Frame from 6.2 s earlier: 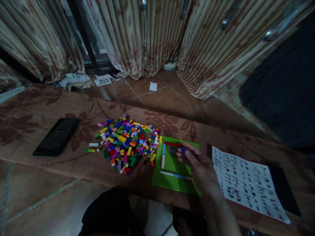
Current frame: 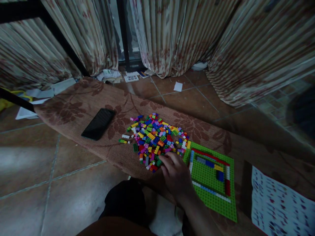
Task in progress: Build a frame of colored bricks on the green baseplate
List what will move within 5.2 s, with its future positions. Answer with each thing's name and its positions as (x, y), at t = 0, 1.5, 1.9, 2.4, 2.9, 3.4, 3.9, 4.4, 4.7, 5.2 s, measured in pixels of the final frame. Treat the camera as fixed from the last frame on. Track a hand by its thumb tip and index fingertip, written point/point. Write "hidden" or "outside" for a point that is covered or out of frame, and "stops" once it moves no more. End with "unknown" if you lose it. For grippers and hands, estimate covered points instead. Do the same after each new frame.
dark green brick: (159, 163) (206, 171) (206, 173) (226, 175) (228, 182) (224, 182) (243, 186) (227, 182) (221, 182) (222, 182)
right hand: (164, 164)/(158, 157) (209, 172)/(206, 167) (208, 175)/(209, 169) (227, 178)/(227, 173) (227, 185)/(228, 183) (223, 183)/(227, 183) (245, 185)/(243, 188) (227, 182)/(228, 189) (220, 181)/(226, 191) (221, 181)/(226, 191)

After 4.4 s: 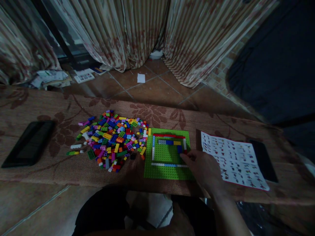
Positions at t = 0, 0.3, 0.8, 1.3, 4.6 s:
left hand: (154, 181)/(157, 174) (156, 175)/(159, 169) (155, 176)/(156, 171) (152, 172)/(153, 166) unknown

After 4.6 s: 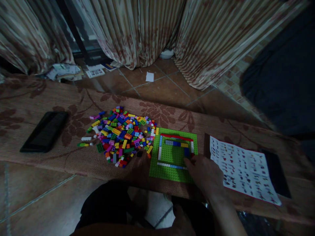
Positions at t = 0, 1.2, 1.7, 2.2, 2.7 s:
right hand: (187, 159)/(190, 164) (187, 154)/(191, 158) (186, 152)/(189, 157) (186, 152)/(189, 157) (186, 152)/(187, 155)

